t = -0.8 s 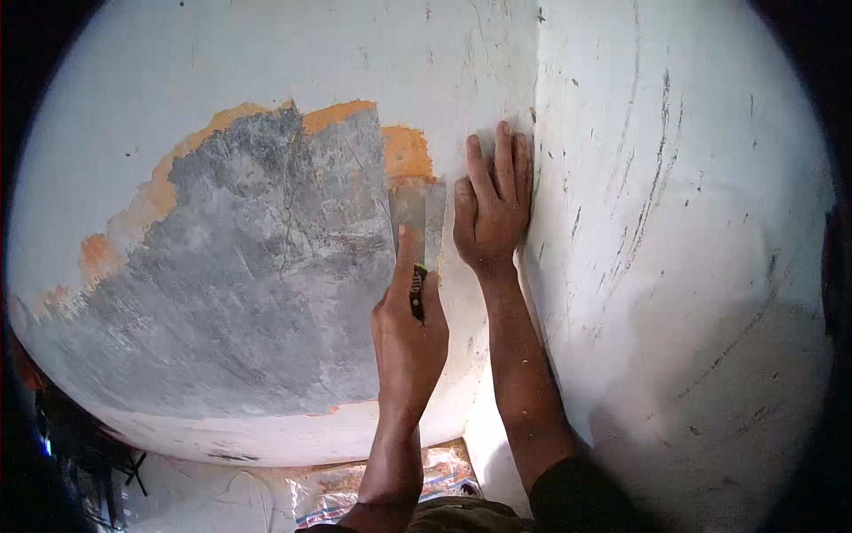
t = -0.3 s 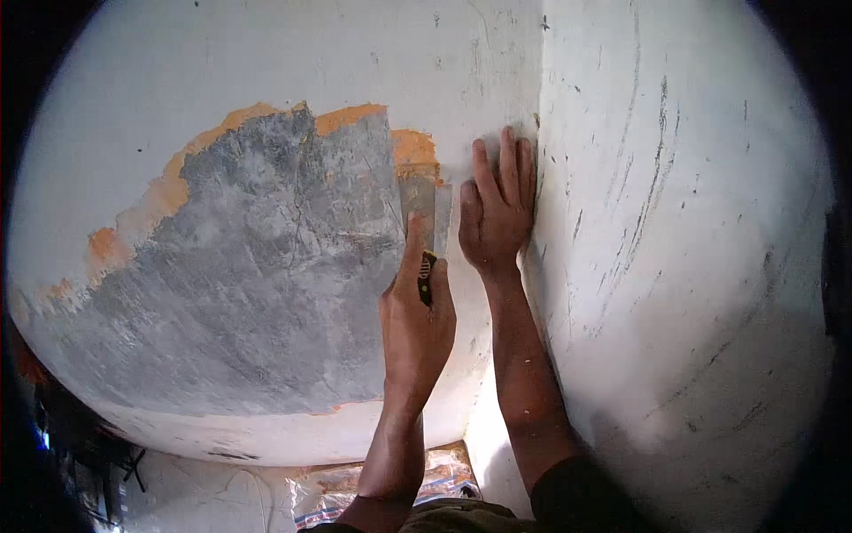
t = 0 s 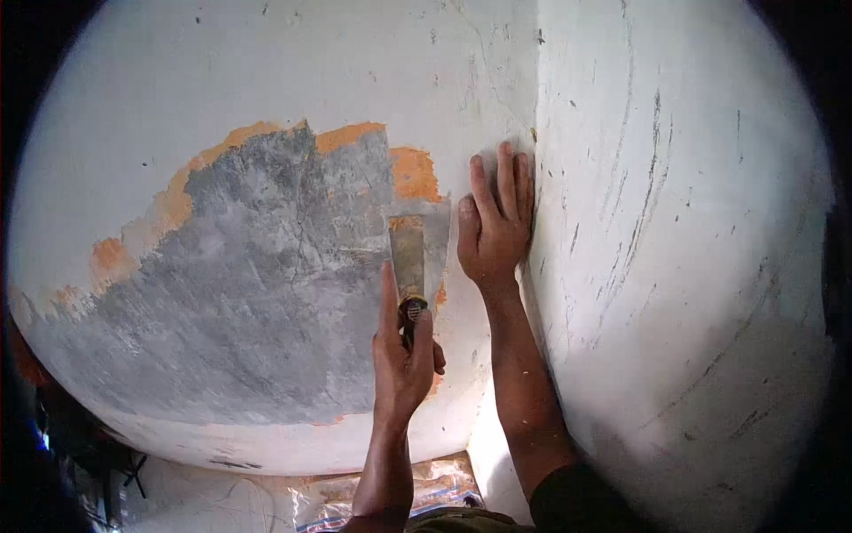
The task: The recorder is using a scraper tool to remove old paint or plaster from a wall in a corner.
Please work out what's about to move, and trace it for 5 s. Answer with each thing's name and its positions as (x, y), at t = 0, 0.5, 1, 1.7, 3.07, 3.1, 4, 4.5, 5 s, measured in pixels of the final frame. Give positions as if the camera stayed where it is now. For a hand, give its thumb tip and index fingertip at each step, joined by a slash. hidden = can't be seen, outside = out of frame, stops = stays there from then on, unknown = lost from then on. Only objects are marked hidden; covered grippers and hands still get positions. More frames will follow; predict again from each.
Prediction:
metal scraper with black and yellow handle: (411, 298) (410, 281) (415, 286) (417, 275) (426, 286) (425, 282) (426, 277) (424, 280) (417, 239)
left hand: (422, 314)/(401, 276) (420, 279)/(429, 305) (423, 282)/(437, 307) (423, 274)/(438, 297) (433, 284)/(441, 312) (433, 279)/(441, 308) (431, 273)/(447, 296) (429, 275)/(444, 300) (426, 242)/(445, 269)

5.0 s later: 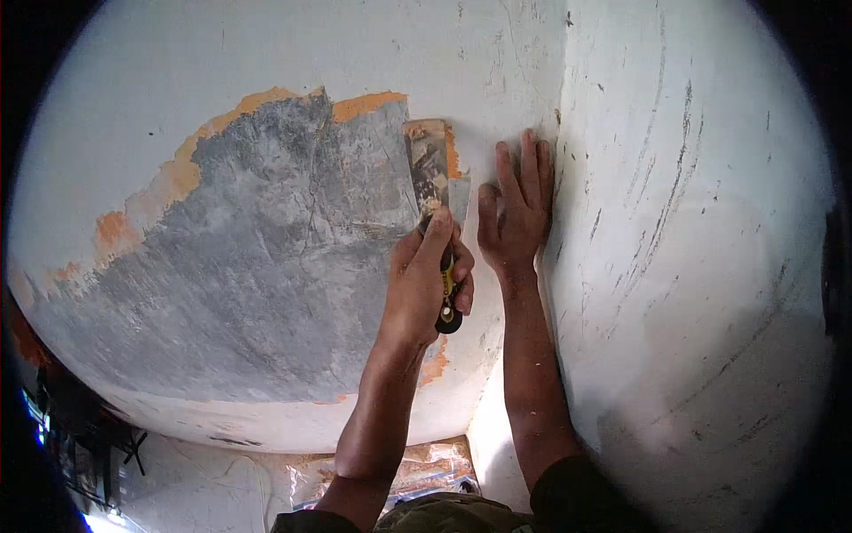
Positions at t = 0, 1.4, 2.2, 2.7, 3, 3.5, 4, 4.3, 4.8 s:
metal scraper with black and yellow handle: (435, 216) (441, 235) (434, 228) (443, 232) (445, 250) (447, 248) (438, 241) (437, 224) (433, 211)
left hand: (444, 219)/(463, 248) (443, 234)/(460, 261) (437, 224)/(455, 251) (444, 228)/(462, 257) (445, 244)/(462, 273) (448, 242)/(465, 271) (443, 235)/(459, 263) (443, 222)/(458, 249) (437, 208)/(456, 240)

